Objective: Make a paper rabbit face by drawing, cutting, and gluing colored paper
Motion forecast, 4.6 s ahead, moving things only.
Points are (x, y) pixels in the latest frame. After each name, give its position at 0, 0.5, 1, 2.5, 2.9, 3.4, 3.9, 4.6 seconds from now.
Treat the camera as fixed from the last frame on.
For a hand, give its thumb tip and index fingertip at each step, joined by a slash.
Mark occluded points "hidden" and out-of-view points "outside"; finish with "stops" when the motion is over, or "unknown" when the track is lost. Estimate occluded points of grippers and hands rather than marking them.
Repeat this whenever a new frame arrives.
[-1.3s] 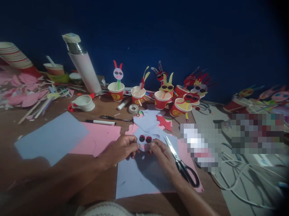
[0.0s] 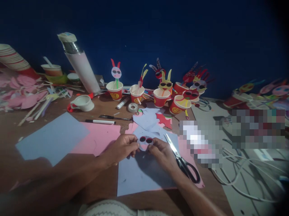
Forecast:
left hand: (140, 145)/(138, 150) (140, 143)/(139, 148) (142, 146)/(141, 148) (137, 136)/(136, 147) (139, 141)/(136, 147) (139, 142)/(135, 149) (140, 144)/(137, 152) (142, 144)/(141, 153)
right hand: (148, 146)/(150, 151) (149, 145)/(149, 151) (148, 146)/(147, 152) (149, 141)/(152, 149) (151, 140)/(152, 147) (151, 141)/(151, 147) (151, 140)/(150, 146) (155, 141)/(153, 140)

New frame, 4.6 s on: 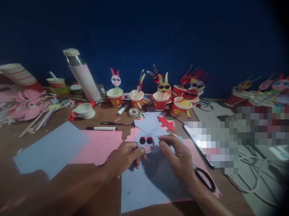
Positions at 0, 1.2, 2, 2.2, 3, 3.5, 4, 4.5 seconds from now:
paper rabbit face with dark eyes: (146, 143) (146, 148) (147, 149) (147, 149) (147, 147) (147, 146) (145, 143) (146, 146)
left hand: (145, 149)/(145, 158) (143, 147)/(143, 162) (145, 149)/(142, 159) (145, 148)/(140, 158) (146, 148)/(142, 157) (145, 147)/(142, 154) (143, 144)/(139, 150) (144, 147)/(141, 154)
right hand: (159, 143)/(157, 143) (151, 153)/(146, 154) (149, 154)/(147, 156) (150, 154)/(148, 157) (150, 156)/(146, 156) (153, 152)/(147, 150) (156, 153)/(150, 154) (154, 153)/(147, 153)

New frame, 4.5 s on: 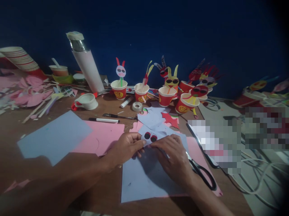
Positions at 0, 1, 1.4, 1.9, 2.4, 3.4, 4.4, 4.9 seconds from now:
right hand: (157, 148)/(150, 147) (154, 148)/(150, 148) (154, 147)/(151, 148) (154, 148)/(151, 149) (154, 147)/(151, 148) (154, 145)/(153, 147) stops

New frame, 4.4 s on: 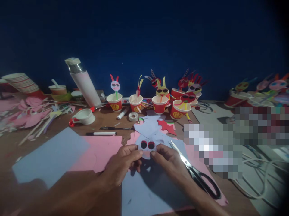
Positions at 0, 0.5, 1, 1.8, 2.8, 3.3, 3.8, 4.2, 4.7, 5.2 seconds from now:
right hand: (152, 152)/(152, 158) (152, 153)/(151, 160) (155, 151)/(153, 151) (151, 152)/(153, 154) (152, 156)/(153, 158) (151, 156)/(152, 158) (151, 156)/(152, 158) (151, 156)/(152, 159) (153, 155)/(154, 156) (151, 156)/(152, 159)

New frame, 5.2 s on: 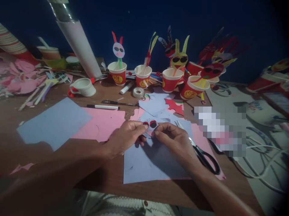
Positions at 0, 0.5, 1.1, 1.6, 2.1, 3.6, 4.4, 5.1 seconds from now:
left hand: (150, 126)/(149, 135) (150, 126)/(148, 136) (150, 126)/(149, 135) (154, 133)/(149, 137) (154, 132)/(151, 134) (150, 129)/(145, 135) (148, 127)/(144, 134) (145, 123)/(142, 131)
right hand: (156, 132)/(156, 134) (155, 131)/(157, 134) (155, 131)/(158, 134) (155, 131)/(158, 132) (157, 130)/(160, 122) (163, 123)/(159, 137) (163, 122)/(160, 136) (163, 122)/(162, 134)

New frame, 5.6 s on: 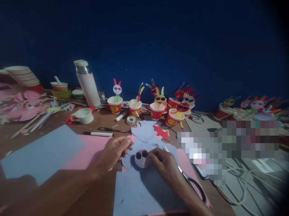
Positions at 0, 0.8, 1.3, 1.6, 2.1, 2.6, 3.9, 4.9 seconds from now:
paper rabbit face with dark eyes: (142, 158) (144, 161) (144, 161) (144, 161) (144, 161) (141, 161) (145, 180) (145, 180)
left hand: (132, 140)/(132, 148) (145, 175)/(146, 162) (141, 170)/(148, 156) (140, 165)/(148, 157) (134, 169)/(142, 167) (126, 182)/(131, 187) (109, 148)/(110, 141) (111, 145)/(112, 140)
right hand: (150, 151)/(150, 159) (163, 145)/(162, 153) (158, 144)/(159, 153) (158, 144)/(159, 154) (161, 145)/(163, 156) (147, 161)/(146, 155) (157, 176)/(154, 175) (153, 177)/(148, 171)

